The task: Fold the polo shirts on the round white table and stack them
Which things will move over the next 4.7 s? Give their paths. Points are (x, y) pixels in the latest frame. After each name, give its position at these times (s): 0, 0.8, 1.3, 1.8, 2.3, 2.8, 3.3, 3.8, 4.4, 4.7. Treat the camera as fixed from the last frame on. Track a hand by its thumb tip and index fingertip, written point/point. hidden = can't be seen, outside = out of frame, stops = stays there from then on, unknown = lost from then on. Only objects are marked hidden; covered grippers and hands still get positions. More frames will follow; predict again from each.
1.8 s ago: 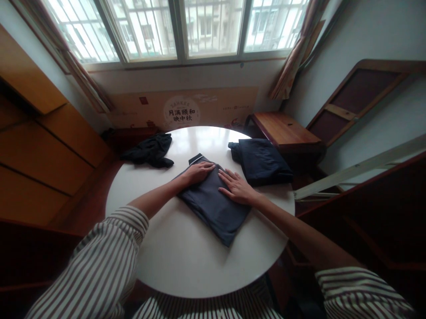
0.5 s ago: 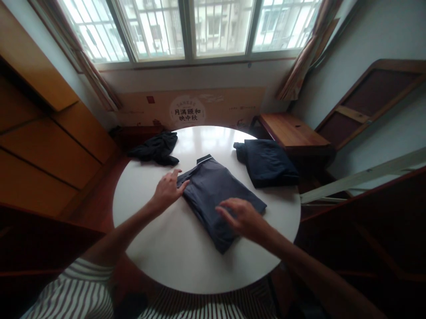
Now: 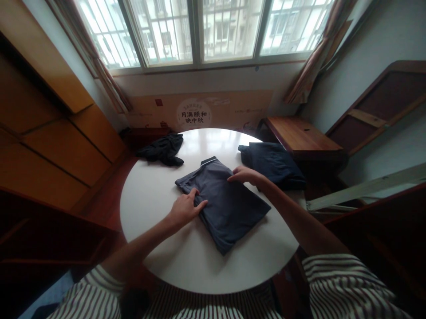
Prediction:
gray polo shirt with white trim: (223, 202) (222, 200) (219, 188) (210, 172) (207, 168) (208, 169) (206, 160) (208, 194) (210, 194) (206, 205)
left hand: (207, 201)/(200, 195) (200, 191)/(200, 184) (192, 170)/(190, 166) (197, 168)/(188, 156) (190, 161)/(184, 157) (194, 159)/(194, 152) (192, 156)/(189, 152) (190, 215)/(194, 205) (196, 196)/(195, 194) (193, 245)/(194, 246)
right hand: (225, 183)/(231, 181) (232, 187)/(232, 183) (230, 171)/(230, 171) (222, 158)/(223, 154) (219, 156)/(223, 151) (216, 156)/(219, 149) (221, 154)/(220, 146) (235, 221)/(228, 211) (223, 185)/(227, 180) (245, 196)/(247, 192)

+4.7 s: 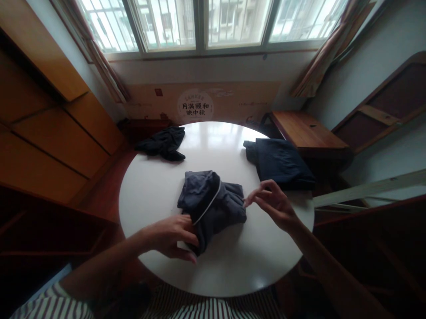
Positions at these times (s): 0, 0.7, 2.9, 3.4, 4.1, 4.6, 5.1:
gray polo shirt with white trim: (210, 206) (213, 208) (211, 162) (215, 161) (212, 198) (220, 199) (217, 203)
left hand: (196, 248)/(197, 249) (207, 207)/(213, 210) (199, 148)/(195, 141) (190, 162)/(186, 163) (183, 164)/(179, 167) (162, 141)/(161, 139) (190, 156)/(184, 153)
right hand: (254, 198)/(255, 193) (236, 207)/(230, 206) (230, 142)/(231, 133) (214, 184)/(212, 179) (224, 235)/(217, 211) (256, 238)/(248, 242) (229, 178)/(231, 178)

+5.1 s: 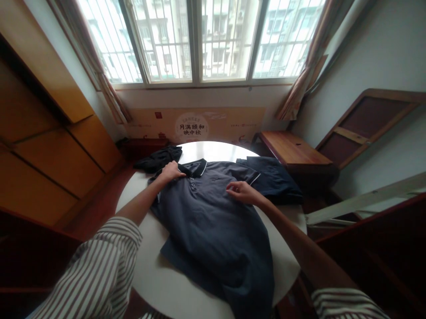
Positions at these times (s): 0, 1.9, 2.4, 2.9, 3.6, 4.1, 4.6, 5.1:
gray polo shirt with white trim: (213, 220) (207, 182) (205, 208) (208, 207) stops
left hand: (187, 173)/(181, 171) (178, 215)/(184, 212) (166, 198)/(165, 202) (176, 156)/(172, 154) (185, 147)/(179, 148) (190, 160)/(188, 161) (198, 179)/(195, 164) (184, 165)/(183, 166)
right hand: (224, 193)/(225, 194) (254, 216)/(242, 213) (227, 242)/(223, 235) (177, 226)/(172, 209) unknown

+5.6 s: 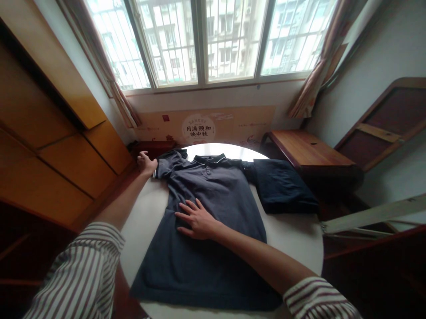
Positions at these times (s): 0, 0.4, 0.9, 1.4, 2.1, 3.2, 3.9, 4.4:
left hand: (156, 160)/(150, 151) (209, 172)/(206, 165) (210, 169)/(206, 163) (210, 170)/(206, 163) (209, 170)/(206, 163) (209, 169)/(206, 161) (181, 266)/(179, 264) (187, 160)/(189, 160)
right hand: (178, 231)/(175, 214) (171, 258)/(167, 231) (219, 177)/(220, 177) (231, 152)/(230, 151) (248, 158)/(251, 159) (262, 165)/(264, 162) (265, 266)/(248, 248) (230, 169)/(229, 170)

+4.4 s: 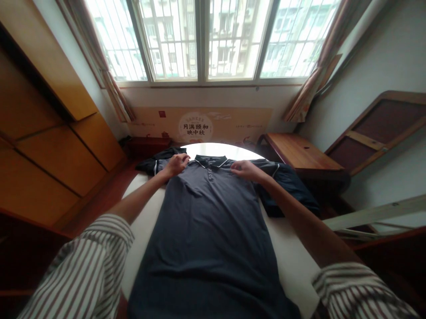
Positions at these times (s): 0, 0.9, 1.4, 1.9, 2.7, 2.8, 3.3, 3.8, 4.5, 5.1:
gray polo shirt with white trim: (210, 222) (207, 218) (210, 212) (208, 217) (210, 216) (210, 217) (210, 217) (210, 218) (206, 220) (206, 221)
left hand: (188, 159)/(190, 160) (193, 159)/(196, 153) (165, 163)/(162, 160) (152, 156)/(150, 156) outside/(174, 307) (155, 308)/(168, 307) (141, 289)/(154, 284) (152, 296)/(152, 296) unknown
right hand: (233, 171)/(231, 171) (223, 175)/(220, 166) (202, 305)/(194, 277) (203, 315)/(205, 307) (282, 306)/(261, 279) (290, 300)/(264, 281) (296, 292)/(281, 291) (288, 277)/(284, 288) (226, 163)/(224, 162) (228, 159)/(229, 157)

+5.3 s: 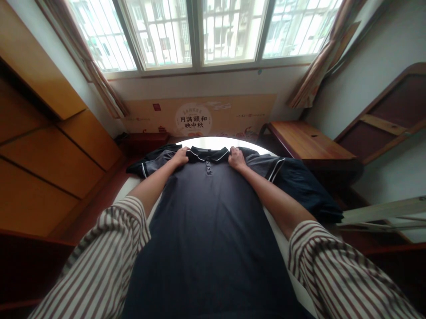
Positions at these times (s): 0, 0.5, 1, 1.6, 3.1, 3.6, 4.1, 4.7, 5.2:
left hand: (187, 158)/(190, 152) (193, 161)/(191, 151) (189, 157)/(188, 154) (160, 151)/(159, 151) (256, 173)/(246, 161) (237, 167)/(233, 162) (238, 166)/(235, 163) (256, 186)/(248, 172) (264, 238)/(258, 213)
right hand: (230, 155)/(230, 151) (224, 158)/(229, 151) (186, 233)/(183, 212) outside/(173, 279) (245, 149)/(248, 137) (249, 158)/(243, 152) (245, 145)/(247, 145) (228, 164)/(234, 158) (222, 156)/(224, 152)

